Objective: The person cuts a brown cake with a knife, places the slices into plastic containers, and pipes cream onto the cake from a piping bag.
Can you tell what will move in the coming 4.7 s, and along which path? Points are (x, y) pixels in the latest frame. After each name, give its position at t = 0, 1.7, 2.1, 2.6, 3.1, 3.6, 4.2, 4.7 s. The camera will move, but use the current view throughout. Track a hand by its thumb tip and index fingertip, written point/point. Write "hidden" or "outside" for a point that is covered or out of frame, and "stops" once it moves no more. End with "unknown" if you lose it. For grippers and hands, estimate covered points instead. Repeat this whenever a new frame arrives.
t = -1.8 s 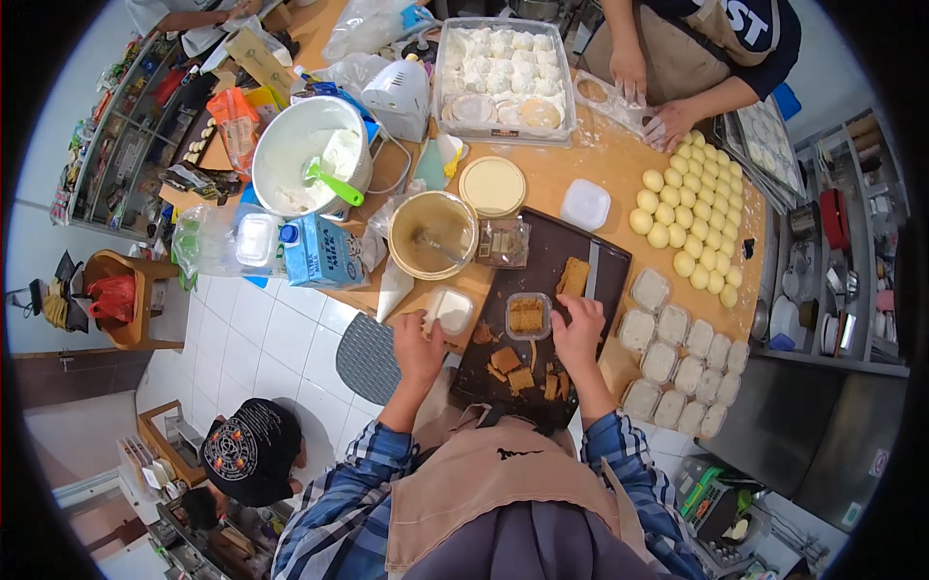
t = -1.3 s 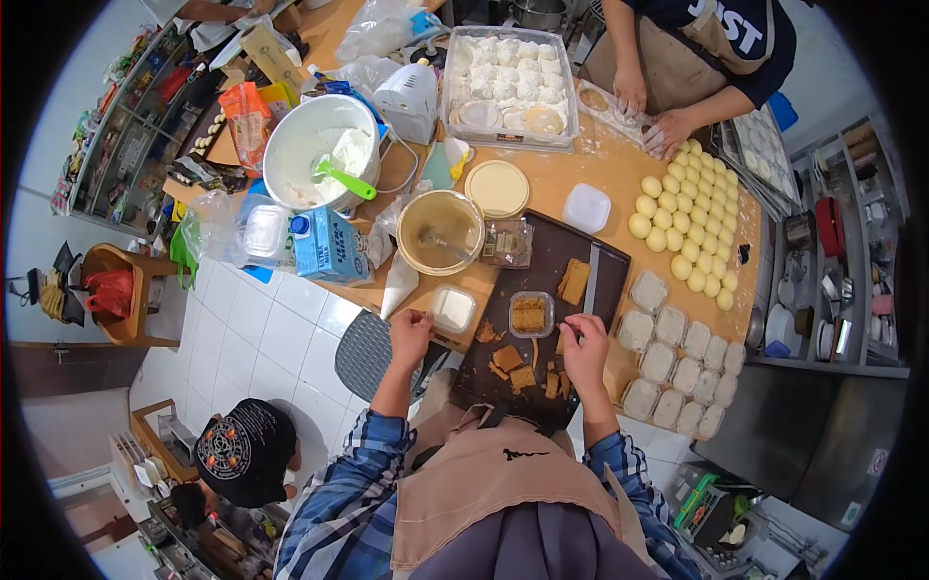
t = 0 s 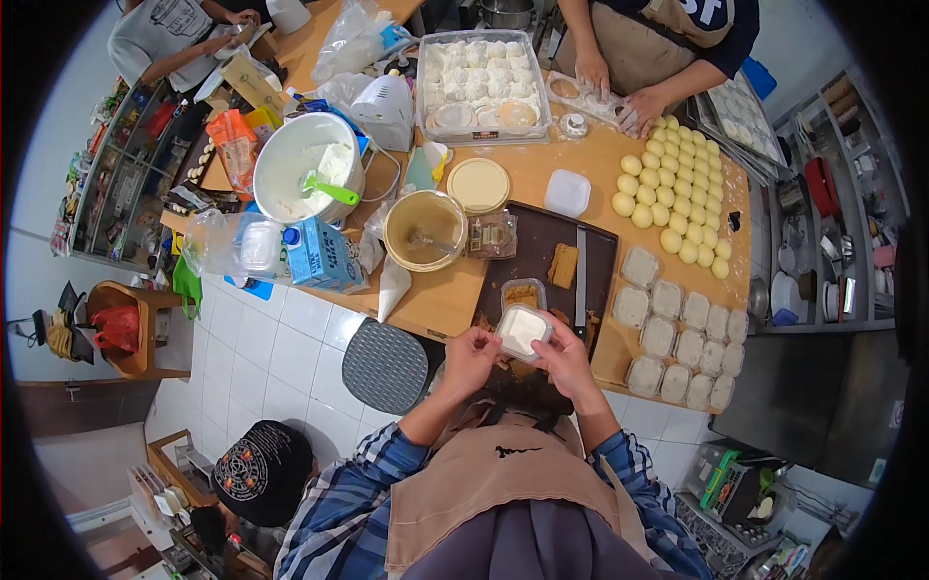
small plastic container of milk: (523, 332) (542, 301) (542, 301) (540, 295) (549, 282) (566, 285) stops
left hand: (497, 339)/(495, 344) (472, 326)/(469, 327) stops
right hand: (532, 344)/(537, 313) (548, 315)/(561, 286) (549, 316)/(562, 285) (548, 310)/(561, 280) (554, 296)/(567, 269) (571, 298)/(584, 272) stops

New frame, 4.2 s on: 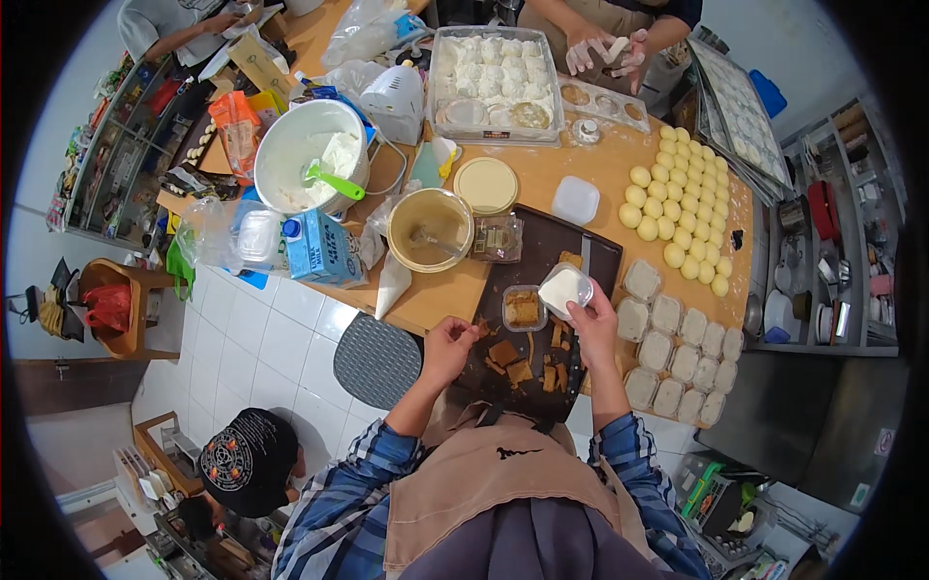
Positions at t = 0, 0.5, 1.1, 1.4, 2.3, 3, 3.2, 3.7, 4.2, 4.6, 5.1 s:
small plastic container of milk: (565, 290) (562, 291) (563, 300) (571, 304) (558, 310) (563, 309) (561, 307) (571, 305) (566, 296) stops
right hand: (569, 304)/(586, 279) (567, 304)/(582, 279) (567, 314)/(582, 288) (575, 320)/(590, 294) (562, 326)/(577, 300) (568, 323)/(584, 298) (567, 321)/(583, 296) (575, 318)/(591, 293) (569, 309)/(586, 285) stops

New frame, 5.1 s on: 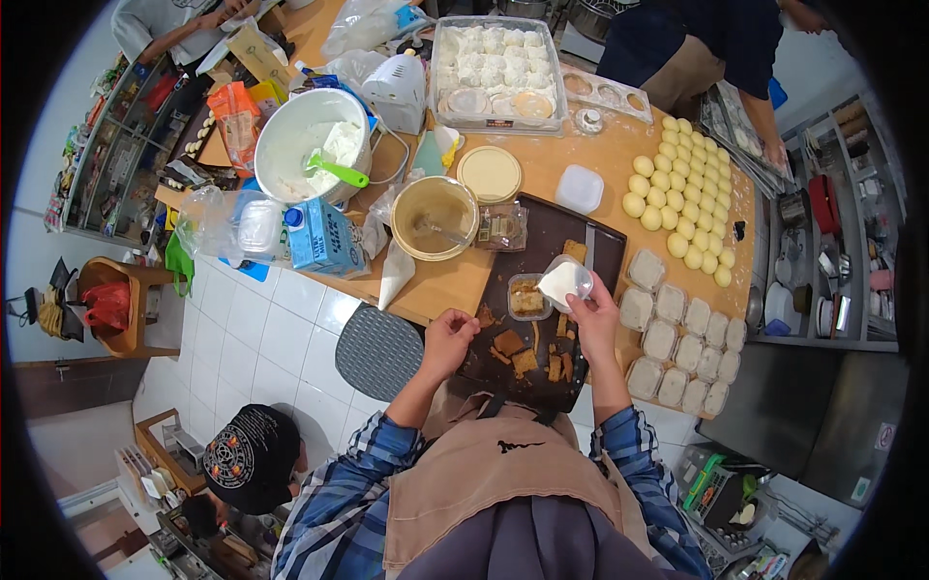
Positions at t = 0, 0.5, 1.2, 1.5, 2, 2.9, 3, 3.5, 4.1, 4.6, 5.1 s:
small plastic container of milk: (565, 283) (567, 286) (465, 307) (452, 297) (451, 287) stops
long knife with black handle: (589, 251) (589, 251) (589, 251) (589, 251) (589, 251) (589, 251) (589, 251) (605, 304) (608, 315) (596, 298) (596, 303)
left hand: (475, 321)/(473, 322) (475, 322)/(473, 323) (444, 313)/(448, 310) (431, 303)/(428, 298) (436, 295)/(428, 290) (416, 327)/(420, 330) (424, 331)/(427, 332) (495, 316)/(487, 304) (477, 325)/(467, 315) (410, 297)/(387, 286) (408, 276)/(382, 248)
right hand: (570, 297)/(588, 271) (571, 298)/(581, 273) (475, 316)/(477, 285) (465, 310)/(479, 287) (537, 342)/(536, 328) (588, 329)/(590, 321) (577, 329)/(583, 313) (569, 338)/(581, 324) (575, 343)/(578, 325) (570, 343)/(593, 318) (581, 348)/(599, 329)

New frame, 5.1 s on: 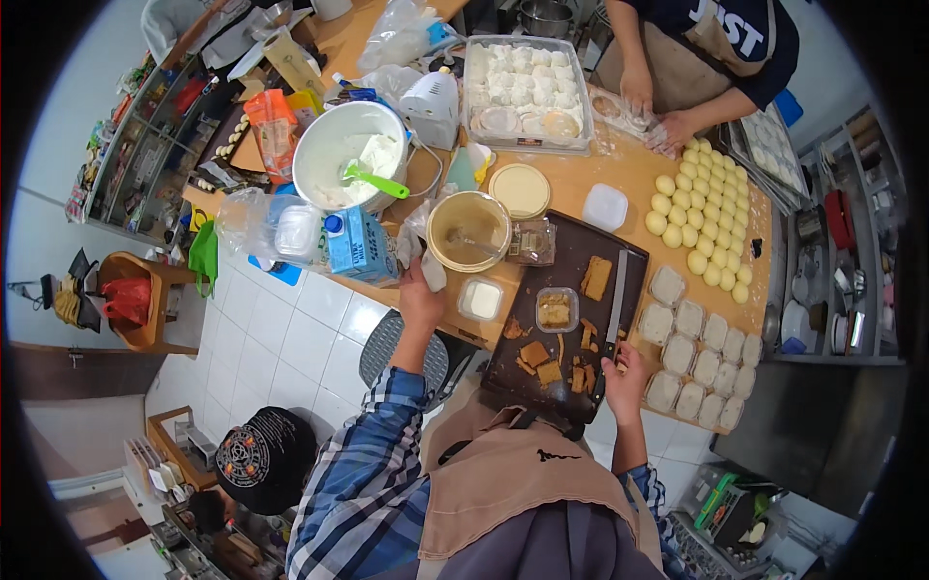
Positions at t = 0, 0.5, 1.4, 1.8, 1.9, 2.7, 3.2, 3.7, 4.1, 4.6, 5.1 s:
small plastic container with brown cake: (556, 309) (556, 309) (557, 307) (557, 307) (557, 307) (564, 311) (614, 378) (617, 385) (618, 387) (619, 388) (619, 396)
piping bag of white cream: (428, 265) (532, 356) (689, 401) (689, 398) (690, 398) (693, 400) (694, 405) (690, 426) (691, 426) (686, 431) (678, 435)
left hand: (441, 285)/(418, 256) (512, 405)/(494, 328) (556, 333)/(534, 274) (556, 334)/(538, 276) (554, 336)/(537, 277) (565, 333)/(546, 278) (614, 409)/(596, 327) (617, 411)/(602, 338) unknown
right hand: (605, 361)/(622, 343) (508, 394)/(507, 339) (717, 393)/(698, 402) (716, 387)/(698, 398) (716, 387)/(699, 397) (719, 386)/(702, 401) (718, 392)/(693, 412) (704, 411)/(677, 417) (701, 410)/(679, 420) (699, 413)/(672, 419) (697, 414)/(667, 425)

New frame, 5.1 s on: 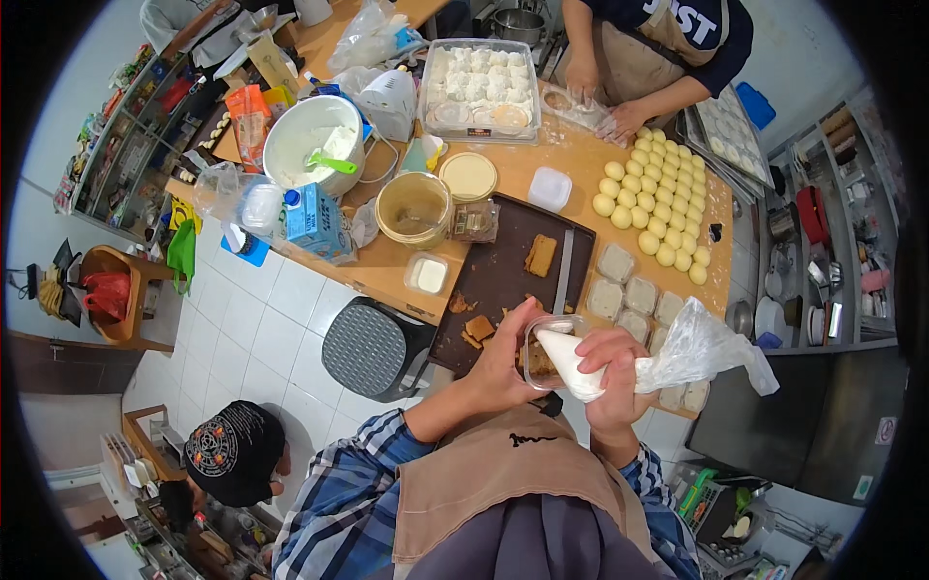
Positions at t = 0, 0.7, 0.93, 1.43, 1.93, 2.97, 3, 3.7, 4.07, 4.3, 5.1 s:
left hand: (556, 386)/(532, 301) (553, 386)/(529, 298) (552, 387)/(532, 301) (545, 389)/(534, 304) (545, 386)/(541, 307) (542, 388)/(547, 306) (542, 388)/(547, 306) (540, 402)/(528, 297) (541, 409)/(531, 300) (542, 408)/(532, 298) (542, 397)/(527, 294)
right hand: (623, 354)/(593, 369) (629, 338)/(602, 358) (625, 338)/(600, 365) (621, 333)/(597, 369) (617, 328)/(601, 365) (606, 327)/(597, 344) (607, 326)/(599, 344) (629, 331)/(609, 358) (619, 328)/(598, 358) (615, 328)/(595, 360) (631, 332)/(611, 363)

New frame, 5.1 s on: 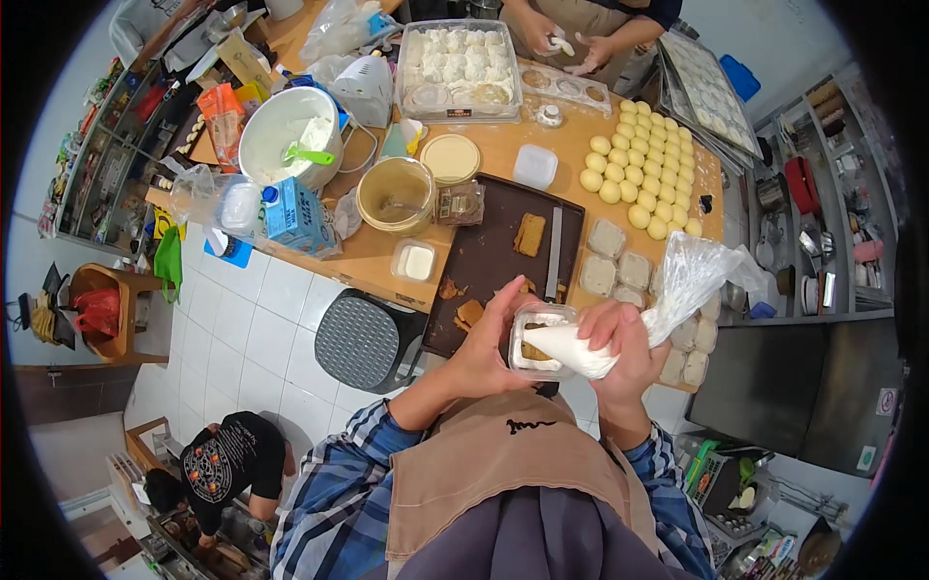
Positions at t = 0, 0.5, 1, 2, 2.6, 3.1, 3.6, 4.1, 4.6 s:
piping bag of white cream: (592, 348) (593, 352) (587, 362) (599, 346) (600, 356) (589, 374) (656, 341) (601, 373) (606, 375)
right hand: (631, 310)/(613, 343) (620, 319)/(602, 351) (602, 326)/(586, 363) (624, 312)/(608, 348) (625, 323)/(613, 364) (603, 340)/(598, 353) (713, 305)/(697, 344) (638, 338)/(624, 368) (633, 337)/(620, 378)

